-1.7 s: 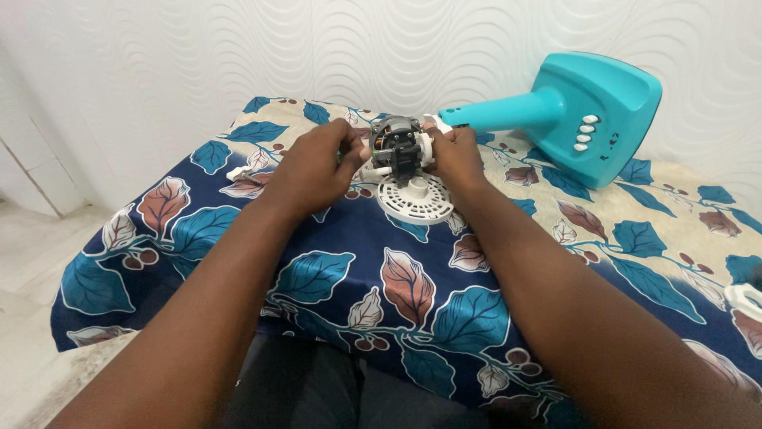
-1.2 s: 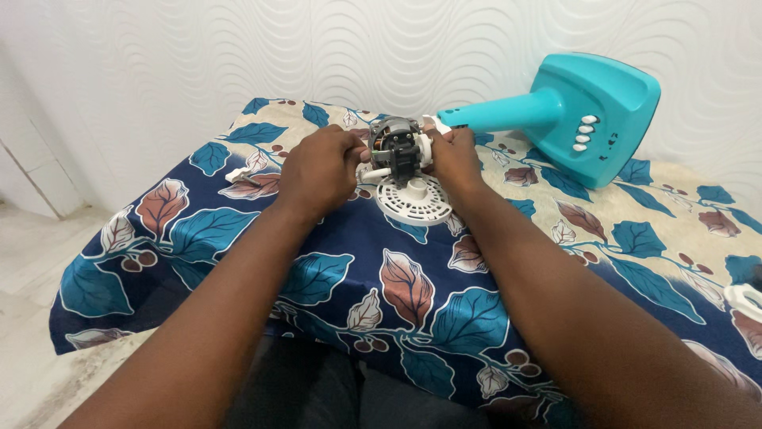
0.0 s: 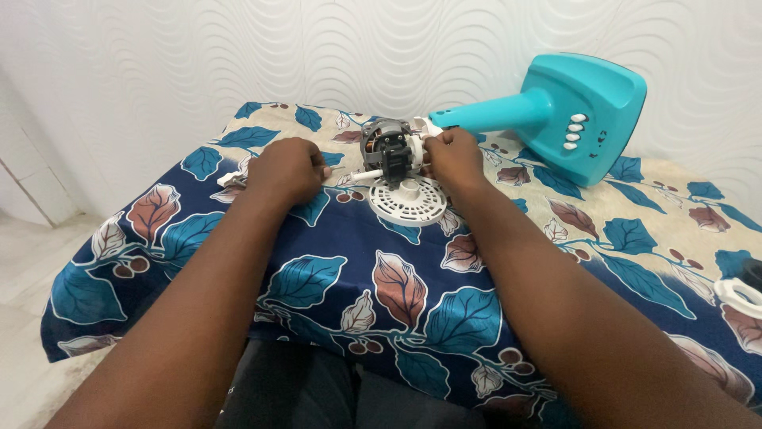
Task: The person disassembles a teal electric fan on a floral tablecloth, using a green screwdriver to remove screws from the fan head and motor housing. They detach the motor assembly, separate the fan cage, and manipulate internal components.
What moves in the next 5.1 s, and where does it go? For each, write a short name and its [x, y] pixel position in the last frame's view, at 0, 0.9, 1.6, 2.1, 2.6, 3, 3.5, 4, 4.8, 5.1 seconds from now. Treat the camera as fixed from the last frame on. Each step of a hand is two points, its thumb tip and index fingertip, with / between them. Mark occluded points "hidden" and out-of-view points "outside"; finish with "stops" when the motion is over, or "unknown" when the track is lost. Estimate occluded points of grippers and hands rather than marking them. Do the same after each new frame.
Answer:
grey metal fan motor: [388, 148] [394, 151] [393, 142] [404, 102] [398, 122] [396, 131] [393, 138] [391, 142] stops
round white perforated motor cover: [407, 199] [411, 201] [467, 162] [508, 100] [489, 77] [444, 83] [421, 94] [401, 119] stops
teal fan base and stand: [567, 116] [567, 116] [567, 116] [583, 117] [575, 118] stops
left hand: [327, 174]/[319, 169] [409, 114]/[401, 149] [409, 105]/[403, 135] [413, 136]/[384, 66] [396, 159]/[390, 88] [395, 165]/[388, 97] [399, 167]/[388, 104] [400, 161]/[373, 93] [400, 160]/[381, 94] [403, 154]/[380, 92]
right hand: [426, 140]/[431, 147] [427, 197]/[424, 188] [484, 144]/[481, 147] [526, 107]/[517, 106] [520, 85]/[508, 82] [482, 87]/[471, 83] [461, 93]/[456, 97] [432, 119]/[439, 126] [427, 122]/[424, 136] [418, 121]/[400, 139]

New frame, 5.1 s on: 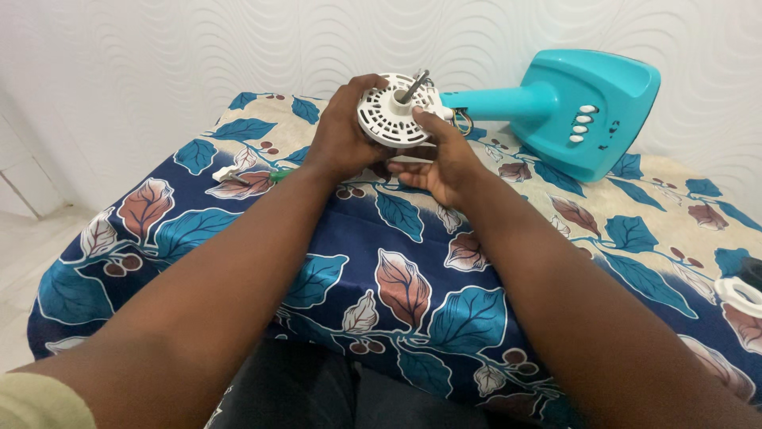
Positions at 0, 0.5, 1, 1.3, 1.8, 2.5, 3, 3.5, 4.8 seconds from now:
left hand: [403, 145]/[380, 81] [402, 144]/[382, 79] [403, 149]/[381, 80] [399, 149]/[380, 79] [398, 153]/[382, 78] [299, 167]/[297, 156] [318, 174]/[317, 168] [365, 100]/[362, 97] [384, 101]/[372, 100]
right hand: [419, 111]/[400, 130] [423, 110]/[407, 118] stops

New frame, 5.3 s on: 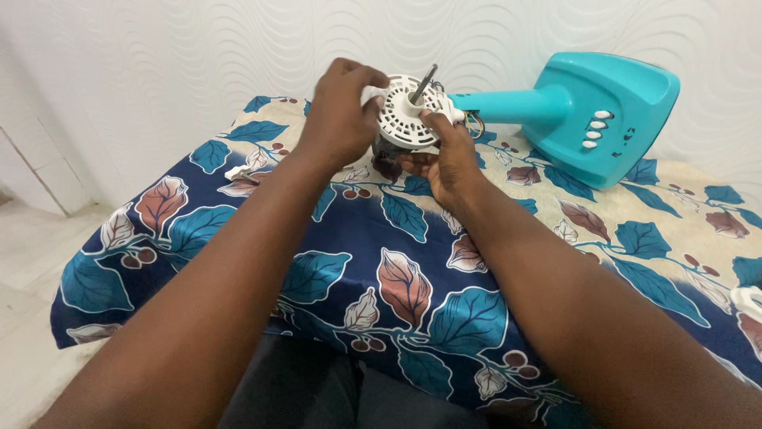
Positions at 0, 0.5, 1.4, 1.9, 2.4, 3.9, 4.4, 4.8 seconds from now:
green screwdriver: [312, 173] [322, 172] [399, 42] [403, 48] [403, 49] [410, 47] [414, 44] [406, 46]
left hand: [376, 102]/[380, 91] [317, 183]/[305, 171] [411, 53]/[388, 45] [412, 66]/[388, 53] [413, 69]/[387, 57] [408, 67]/[399, 51] [413, 64]/[423, 2] [397, 50]/[419, 8]

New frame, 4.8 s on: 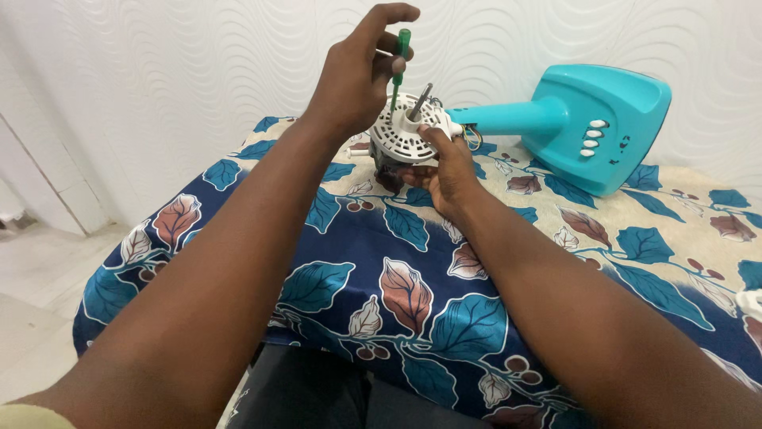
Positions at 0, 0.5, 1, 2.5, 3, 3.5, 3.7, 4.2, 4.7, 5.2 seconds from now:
left hand: [396, 66]/[415, 27] [392, 66]/[416, 27] [396, 72]/[426, 30] [404, 64]/[416, 31] [421, 72]/[419, 39] [406, 68]/[420, 31] [417, 67]/[403, 34] [419, 68]/[404, 36] stops
right hand: [422, 129]/[418, 130] [424, 128]/[421, 128] [423, 127]/[420, 129] [424, 130]/[422, 129] [424, 129]/[420, 127] [424, 129]/[421, 125] [426, 128]/[421, 126] [425, 127]/[423, 126] [428, 122]/[436, 131] [429, 123]/[424, 127]

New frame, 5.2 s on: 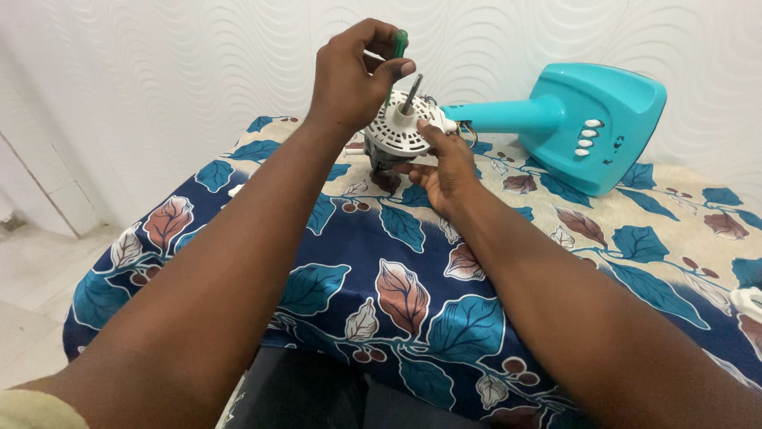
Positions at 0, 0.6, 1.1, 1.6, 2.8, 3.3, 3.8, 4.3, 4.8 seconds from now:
green screwdriver: [395, 64] [394, 63] [389, 65] [384, 64] [330, 181] [365, 180] stops
left hand: [411, 63]/[397, 40] [409, 64]/[396, 46] [406, 64]/[393, 48] [394, 59]/[386, 49] [328, 148]/[306, 172] [287, 181]/[286, 180] [282, 192]/[290, 191] [288, 187]/[281, 181] [396, 85]/[394, 92]

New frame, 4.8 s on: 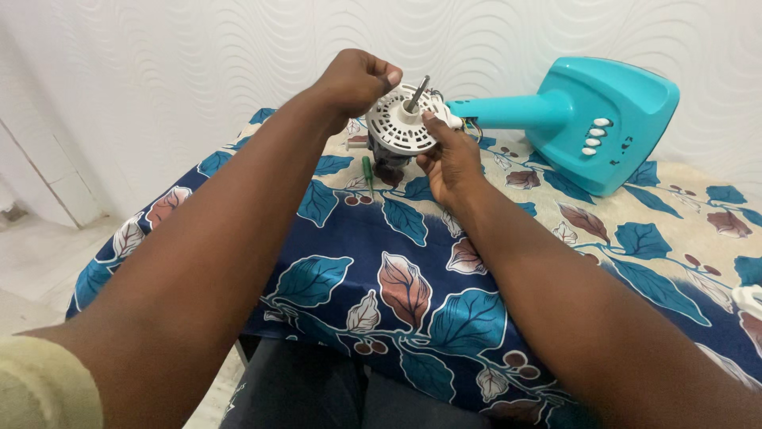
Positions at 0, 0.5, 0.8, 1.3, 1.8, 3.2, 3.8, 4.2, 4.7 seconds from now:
green screwdriver: [368, 174] [368, 174] [368, 174] [368, 174] [368, 174] [401, 39] [414, 51] stops
left hand: [400, 79]/[397, 87] [405, 91]/[401, 95] [402, 98]/[402, 96] [398, 100]/[402, 90] [362, 157]/[352, 157] [405, 47]/[396, 34] [421, 57]/[404, 39] [419, 56]/[431, 2] [421, 35]/[437, 6]

